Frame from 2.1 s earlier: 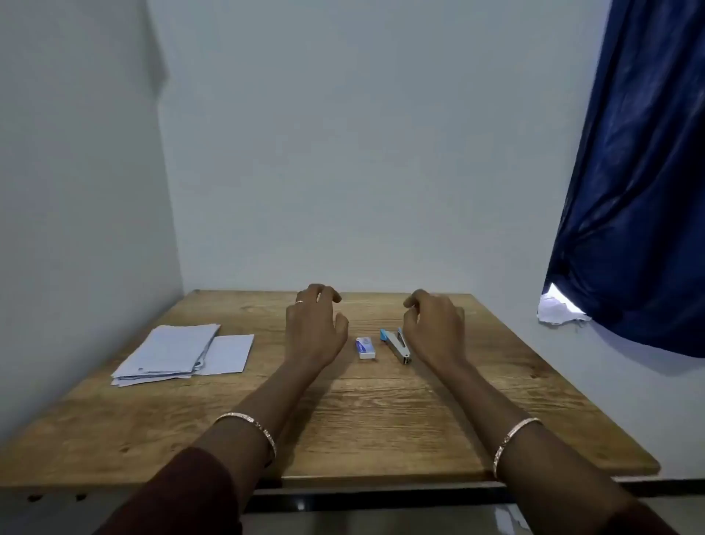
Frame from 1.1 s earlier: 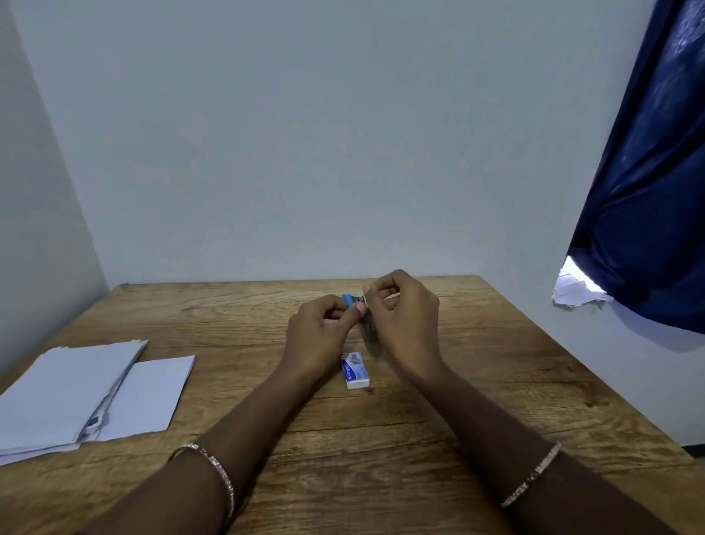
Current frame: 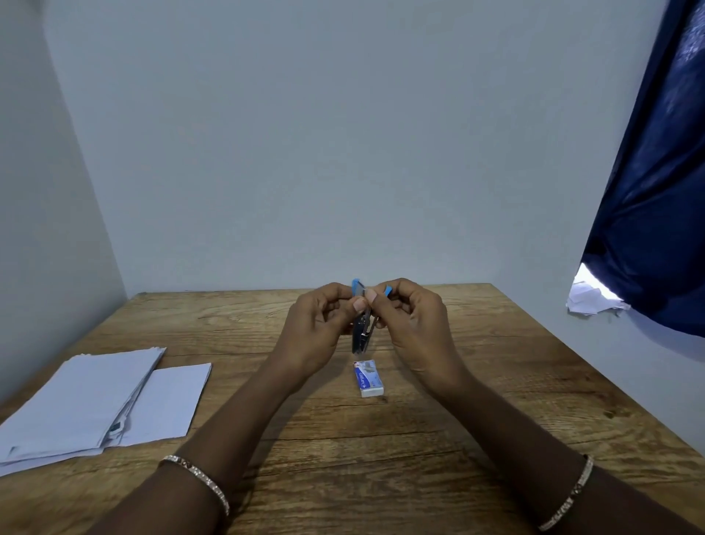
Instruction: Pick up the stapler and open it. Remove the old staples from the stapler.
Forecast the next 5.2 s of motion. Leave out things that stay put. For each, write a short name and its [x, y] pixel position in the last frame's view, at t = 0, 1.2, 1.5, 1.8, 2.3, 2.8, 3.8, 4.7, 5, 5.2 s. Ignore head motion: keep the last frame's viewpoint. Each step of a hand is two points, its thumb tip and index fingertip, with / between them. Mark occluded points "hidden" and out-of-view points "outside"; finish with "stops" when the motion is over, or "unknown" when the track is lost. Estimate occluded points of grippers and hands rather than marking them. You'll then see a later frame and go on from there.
blue and silver stapler: [362, 318] [340, 355] [339, 355] [337, 360] [339, 366] [339, 361] [336, 360] [340, 352] [337, 348] [335, 347]
left hand: [360, 298]/[366, 303] [361, 314]/[383, 337] [351, 309]/[363, 328] [347, 317]/[358, 332] [342, 319]/[359, 336] [348, 315]/[361, 333] [345, 315]/[353, 344] [345, 308]/[358, 331] [341, 297]/[360, 320] [339, 298]/[356, 318]
right hand: [373, 291]/[369, 297] [379, 308]/[371, 288] [368, 311]/[365, 291] [373, 322]/[349, 295] [370, 320]/[352, 305] [366, 309]/[360, 307] [350, 318]/[357, 316] [351, 319]/[362, 308] [346, 325]/[362, 309] [344, 324]/[354, 312]

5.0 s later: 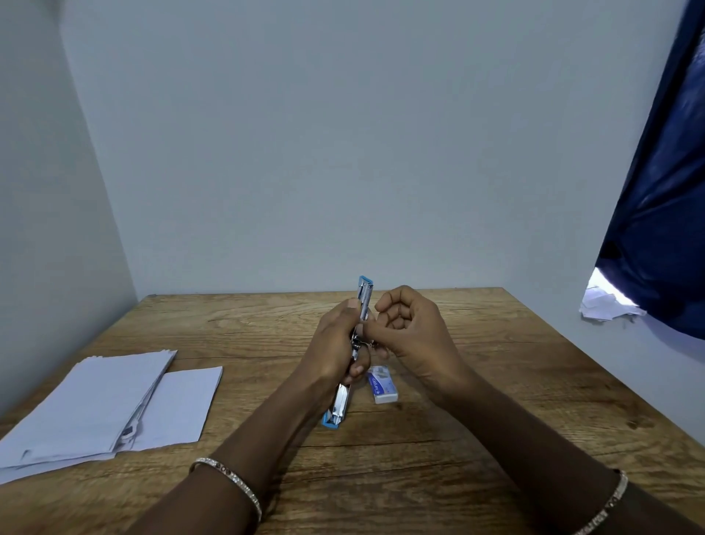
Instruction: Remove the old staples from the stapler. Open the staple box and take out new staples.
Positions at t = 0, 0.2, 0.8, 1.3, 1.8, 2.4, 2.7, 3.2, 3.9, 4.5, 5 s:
blue and silver stapler: [351, 353] [349, 352] [346, 358] [346, 361] [339, 358] [329, 357] [322, 359] [325, 361] [323, 346] [319, 348] [321, 351]
small blue and white staple box: [382, 384] [382, 384] [382, 384] [382, 384] [382, 384] [382, 384] [382, 384] [375, 336] [365, 313] [357, 306] [361, 317]
small piece of old staples: hidden hidden hidden hidden [396, 322] [408, 355] hidden hidden hidden hidden hidden
left hand: [354, 300]/[373, 324] [352, 302]/[369, 322] [348, 290]/[391, 327] [355, 309]/[384, 337] [351, 306]/[373, 325] [349, 333]/[362, 324] [353, 332]/[356, 327] [365, 331]/[366, 318] [354, 307]/[345, 311] [344, 308]/[335, 309] [346, 311]/[338, 313]
right hand: [360, 330]/[376, 313] [358, 329]/[368, 316] [359, 334]/[363, 330] [361, 333]/[361, 337] [396, 320]/[399, 325] [414, 352]/[411, 348] [388, 384]/[385, 355] [374, 354]/[371, 321] [370, 334]/[377, 300] [379, 332]/[384, 304] [383, 328]/[371, 323]

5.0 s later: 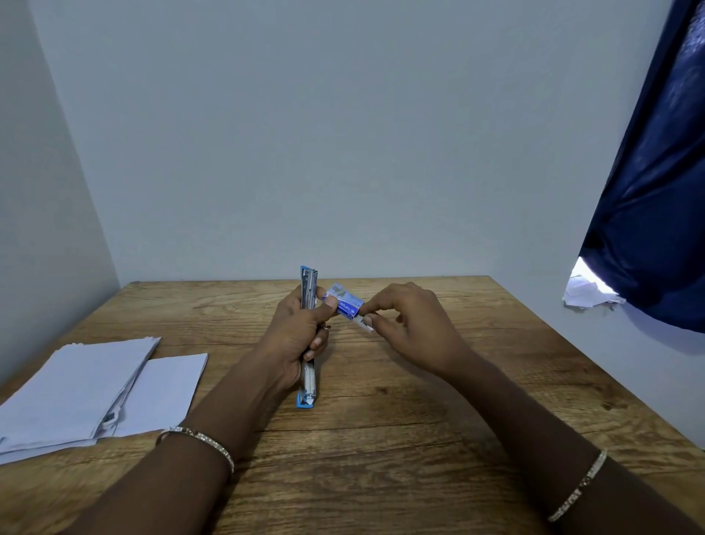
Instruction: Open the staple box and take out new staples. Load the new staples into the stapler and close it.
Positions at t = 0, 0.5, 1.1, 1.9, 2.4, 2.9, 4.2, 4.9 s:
blue and silver stapler: [308, 338] [310, 344] [308, 348] [302, 354] [297, 349] [300, 350] [320, 362] [329, 348]
small blue and white staple box: [348, 303] [350, 313] [350, 318] [347, 325] [334, 320] [337, 320] [370, 350] [375, 364]
strip of new staples: hidden hidden hidden [369, 318] [378, 359] [379, 314] [382, 315] [377, 299]
left hand: [333, 298]/[326, 300] [337, 306]/[333, 308] [337, 309]/[331, 311] [331, 320]/[326, 324] [317, 313]/[320, 307] [322, 315]/[329, 308] [362, 340]/[359, 340] [339, 291]/[370, 309]
right hand: [370, 314]/[359, 310] [367, 324]/[365, 327] [363, 328]/[361, 327] [375, 318]/[374, 319] [376, 351]/[382, 351] [378, 313]/[383, 319] [384, 318]/[374, 314] [378, 297]/[374, 292]

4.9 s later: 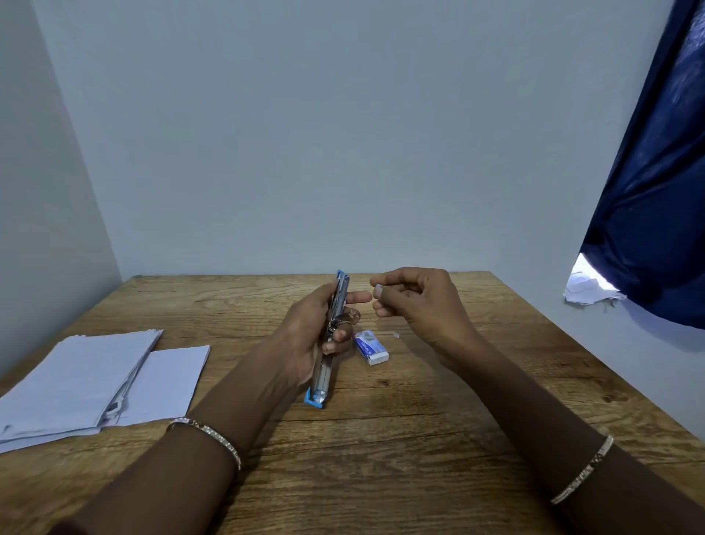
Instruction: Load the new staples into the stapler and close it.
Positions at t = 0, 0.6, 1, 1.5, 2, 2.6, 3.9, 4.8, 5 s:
blue and silver stapler: [329, 340] [344, 346] [345, 352] [342, 356] [350, 357] [360, 366] [351, 365] [338, 365] [336, 362]
strip of new staples: [378, 291] [372, 289] [367, 302] [363, 303] hidden hidden hidden hidden hidden
left hand: [340, 284]/[370, 302] [351, 289]/[377, 300] [359, 297]/[388, 317] [360, 301]/[387, 320] [360, 303]/[387, 317] [360, 312]/[390, 320] [364, 307]/[394, 318] [357, 296]/[396, 339] [354, 292]/[394, 336]
right hand: [378, 290]/[375, 285] [376, 287]/[377, 278] [373, 303]/[365, 294] [372, 307]/[362, 294] [367, 311]/[361, 298] [368, 331]/[369, 316] [391, 310]/[360, 323] [406, 309]/[372, 308] [404, 311]/[372, 302]

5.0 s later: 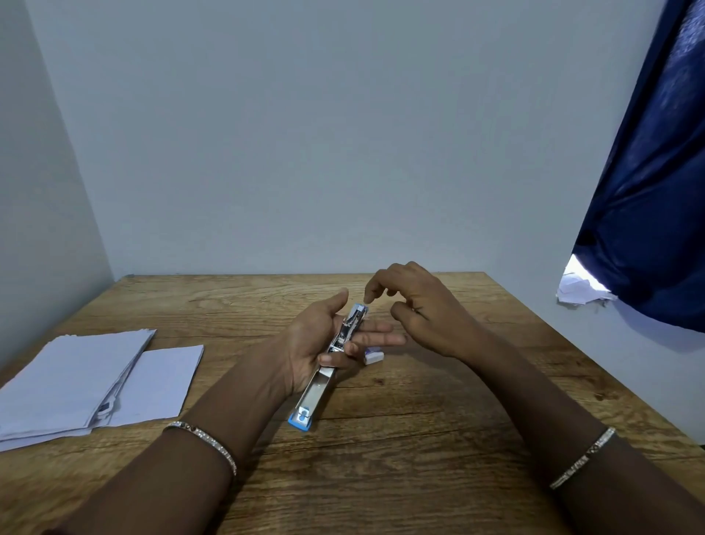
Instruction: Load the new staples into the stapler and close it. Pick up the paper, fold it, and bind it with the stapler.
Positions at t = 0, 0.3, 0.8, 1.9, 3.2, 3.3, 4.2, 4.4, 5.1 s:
blue and silver stapler: [332, 362] [328, 357] [332, 358] [348, 292] [317, 345] [314, 350] [319, 365] stops
small white paper sheet: [155, 384] [155, 384] [155, 384] [155, 384] [155, 384] [155, 384] [250, 472] [284, 534] [296, 333]
left hand: [350, 291]/[390, 336] [337, 287]/[382, 331] [330, 276]/[377, 316] [336, 271]/[360, 263] [243, 315]/[265, 312] [228, 330]/[247, 329] outside/[268, 511] outside [261, 349]/[255, 346]
right hand: [400, 310]/[368, 301] [355, 319]/[353, 293] [348, 312]/[360, 297] [350, 290]/[356, 277] [305, 348]/[317, 327] [305, 352]/[316, 343] [305, 377]/[296, 367] [312, 373]/[307, 370] [304, 342]/[304, 326]

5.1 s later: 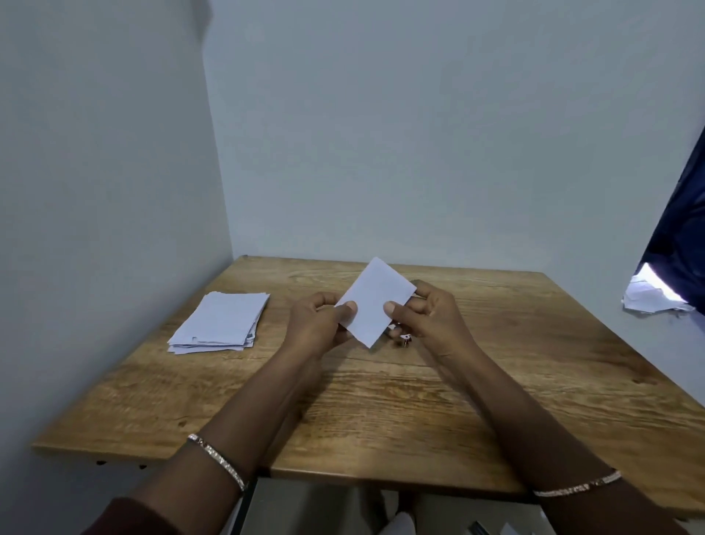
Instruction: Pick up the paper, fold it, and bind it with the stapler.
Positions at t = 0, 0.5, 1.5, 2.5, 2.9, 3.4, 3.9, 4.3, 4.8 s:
small white paper sheet: [374, 301] [377, 278] [375, 291] [381, 302] [390, 303] [380, 284] [371, 284] [381, 287] [401, 281]
left hand: [353, 306]/[348, 305] [363, 272]/[363, 266] [369, 286]/[362, 269] [379, 280]/[380, 285] [380, 286]/[376, 292] [353, 254]/[364, 299] [371, 289]/[366, 283] [386, 283]/[385, 278] [363, 277]/[363, 278]
right hand: [385, 302]/[385, 293] [390, 273]/[393, 265] [407, 284]/[394, 283] [386, 278]/[386, 290] [397, 278]/[399, 289] [397, 280]/[398, 276] [387, 284]/[385, 277] [390, 282]/[394, 280] [410, 276]/[414, 273]

